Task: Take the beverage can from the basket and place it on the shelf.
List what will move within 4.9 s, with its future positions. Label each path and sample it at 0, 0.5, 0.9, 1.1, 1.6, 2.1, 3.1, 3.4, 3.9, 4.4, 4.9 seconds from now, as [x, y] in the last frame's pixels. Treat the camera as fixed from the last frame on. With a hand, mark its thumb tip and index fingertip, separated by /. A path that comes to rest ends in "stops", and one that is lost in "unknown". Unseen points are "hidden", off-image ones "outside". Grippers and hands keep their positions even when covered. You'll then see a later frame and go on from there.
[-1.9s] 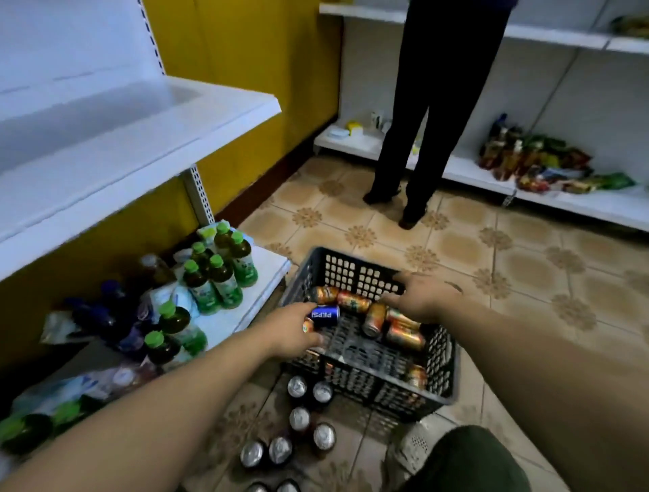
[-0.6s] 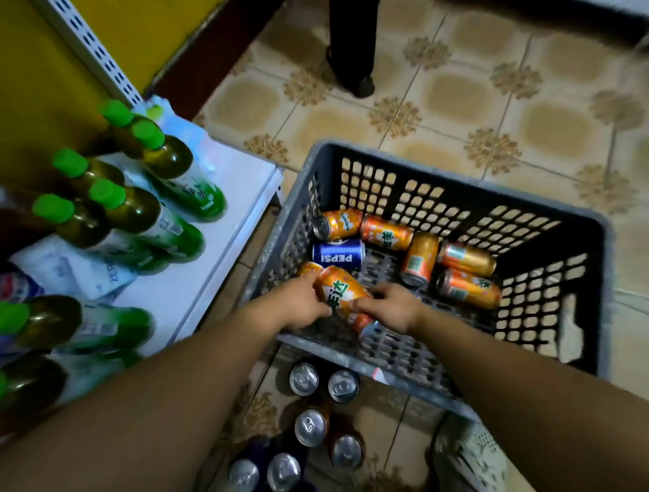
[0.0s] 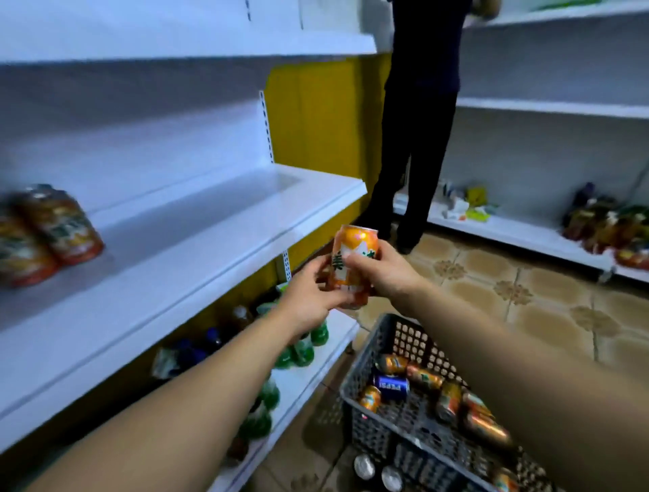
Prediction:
orange Mirinda can: [353, 265] outside outside outside outside outside outside stops
orange Mirinda can: [505, 480] [505, 480] [505, 480] [505, 480] [505, 480] [505, 480] [505, 480] [505, 480] [505, 480] [505, 480] [489, 491]
left hand: [358, 301]/[341, 263] outside outside outside outside outside [112, 399]/[90, 331] [377, 411]/[356, 338] [487, 431]/[469, 393] [457, 448]/[447, 427] [450, 460]/[440, 442]
right hand: [337, 260]/[346, 254] outside outside outside outside outside [249, 282]/[274, 237] [424, 311]/[449, 270] [542, 409]/[555, 395] [490, 453]/[496, 444] [479, 476]/[482, 459]

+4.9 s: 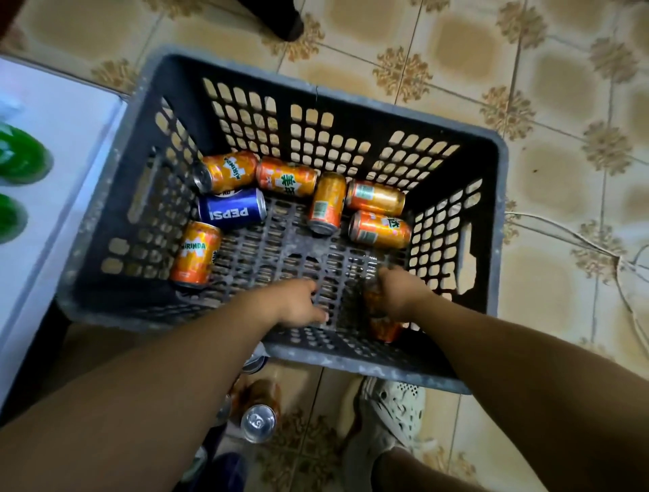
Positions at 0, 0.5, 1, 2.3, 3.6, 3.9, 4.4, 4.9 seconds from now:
orange Mirinda can: [381, 314] [227, 169] hidden hidden hidden hidden hidden hidden
left hand: [330, 313]/[318, 279] [267, 293]/[218, 155] unknown
right hand: [370, 303]/[374, 276] [237, 120]/[282, 46] unknown

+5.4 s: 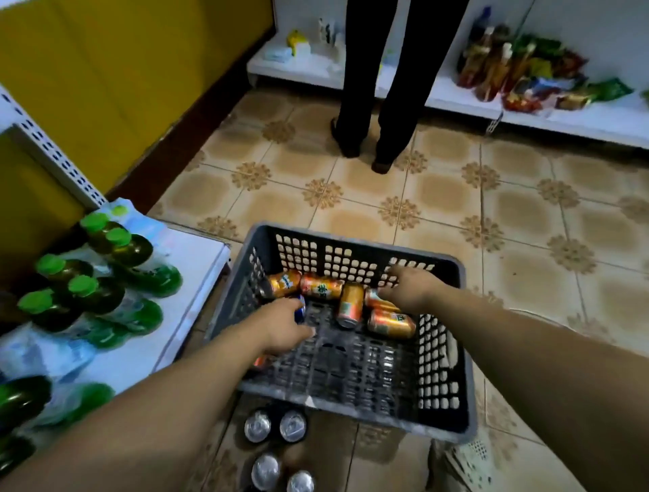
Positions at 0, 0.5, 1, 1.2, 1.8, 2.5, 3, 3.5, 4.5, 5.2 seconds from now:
orange Mirinda can: [351, 304] [348, 303] [329, 331] [313, 295] hidden hidden hidden hidden hidden hidden
left hand: [316, 331]/[302, 306] [327, 323]/[316, 304] [327, 342]/[317, 321] [317, 325]/[304, 290] unknown
right hand: [376, 288]/[390, 271] [343, 297]/[360, 284] [321, 316]/[332, 303] [308, 275]/[320, 261] unknown

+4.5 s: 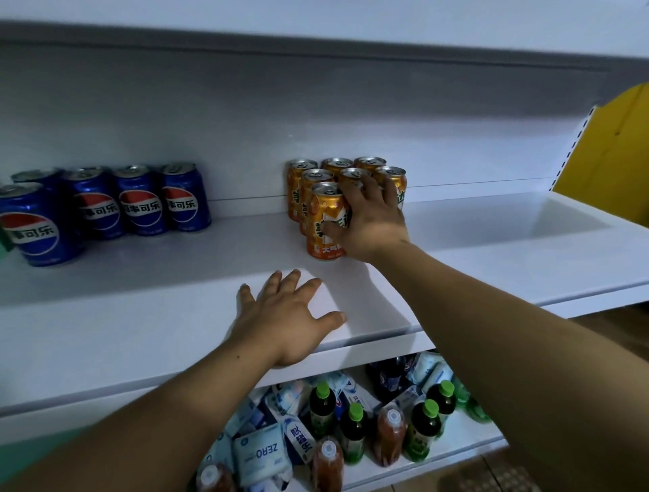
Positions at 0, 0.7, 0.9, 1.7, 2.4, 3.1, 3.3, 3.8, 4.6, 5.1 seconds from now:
blue Pepsi can: outside outside outside outside outside outside outside [623, 337] [114, 294] [95, 258]
left hand: [342, 308]/[319, 270] [560, 408]/[532, 331] outside outside outside outside outside [647, 345]/[598, 293] [145, 304]/[116, 249] [123, 279]/[86, 230]
right hand: [323, 221]/[342, 175] outside outside outside outside outside outside [591, 399]/[635, 350] [213, 330]/[248, 293] [213, 329]/[245, 296]

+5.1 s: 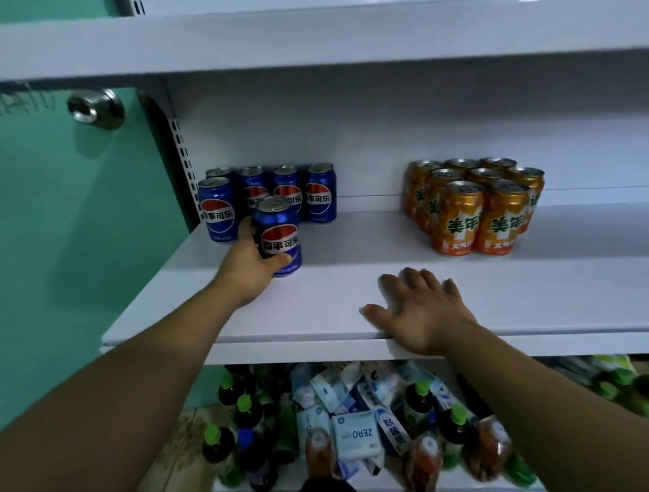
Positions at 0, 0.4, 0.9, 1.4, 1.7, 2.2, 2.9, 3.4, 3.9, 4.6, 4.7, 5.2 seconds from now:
blue Pepsi can: [277, 236] [253, 216] [253, 210] stops
left hand: [288, 256]/[264, 215] [265, 232]/[225, 196] [256, 225]/[227, 195] [261, 230]/[223, 206] [355, 259]/[336, 229] outside outside outside outside outside outside outside
right hand: [365, 304]/[382, 281] [367, 304]/[381, 289] [367, 303]/[380, 287] [366, 301]/[381, 287] [434, 302]/[452, 289] outside outside outside outside outside outside outside

